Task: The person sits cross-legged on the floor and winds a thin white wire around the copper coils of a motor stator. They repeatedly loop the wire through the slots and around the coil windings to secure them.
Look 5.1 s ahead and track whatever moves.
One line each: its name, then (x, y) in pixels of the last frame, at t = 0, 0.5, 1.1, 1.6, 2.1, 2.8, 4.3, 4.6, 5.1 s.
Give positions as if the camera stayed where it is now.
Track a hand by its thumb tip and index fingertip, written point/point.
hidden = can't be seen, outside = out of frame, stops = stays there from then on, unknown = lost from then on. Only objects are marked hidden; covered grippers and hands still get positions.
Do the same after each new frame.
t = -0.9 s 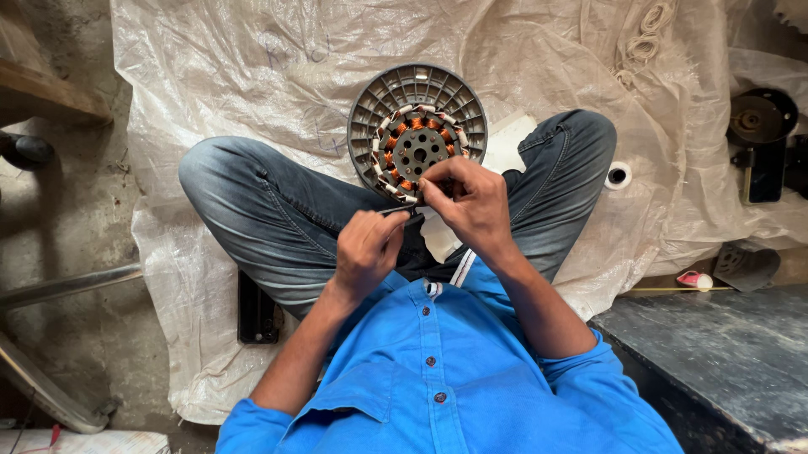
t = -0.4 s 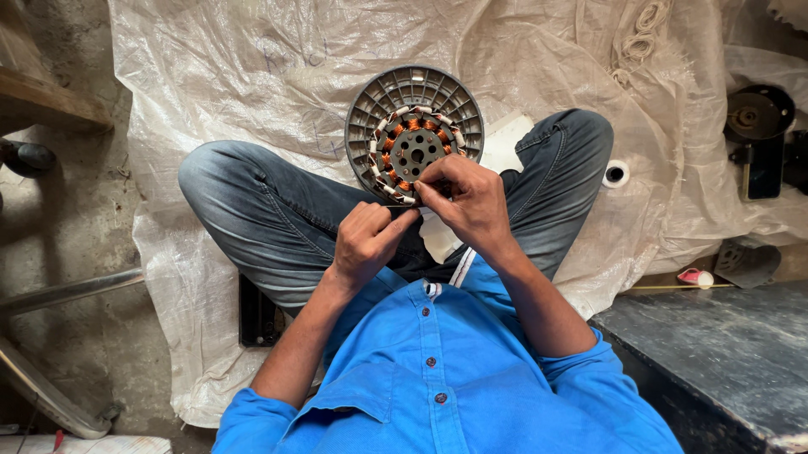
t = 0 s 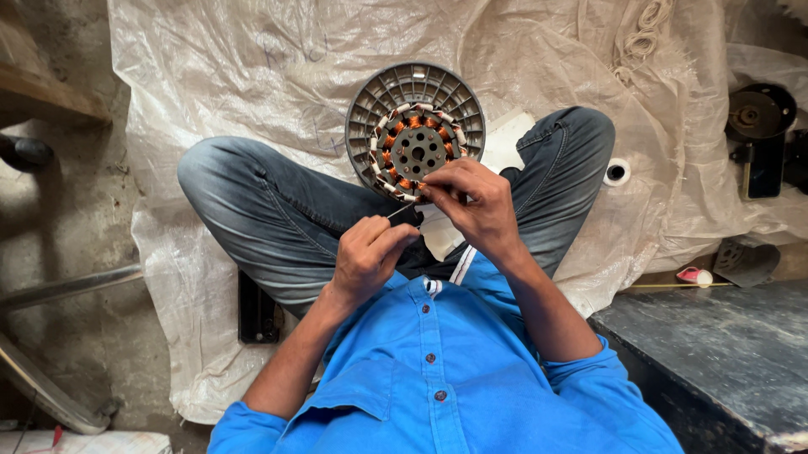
thin white wire: (410, 204) (415, 207) (429, 215) (441, 208) (444, 224) (432, 213) (412, 165) (407, 160) (406, 161)
left hand: (409, 237)/(410, 230) (406, 220)/(408, 213) (413, 244)/(407, 239) (427, 271)/(429, 267) (410, 259)/(419, 261) (399, 238)/(417, 246) (412, 210)/(416, 196) (410, 210)/(414, 197) (405, 213)/(419, 195)
right hand: (424, 191)/(427, 179) (418, 188)/(420, 173) (423, 274)/(411, 251) (435, 232)/(420, 216) (420, 259)/(420, 234) (504, 236)/(500, 211) (421, 212)/(426, 204) (424, 189)/(429, 181) (426, 193)/(430, 186)

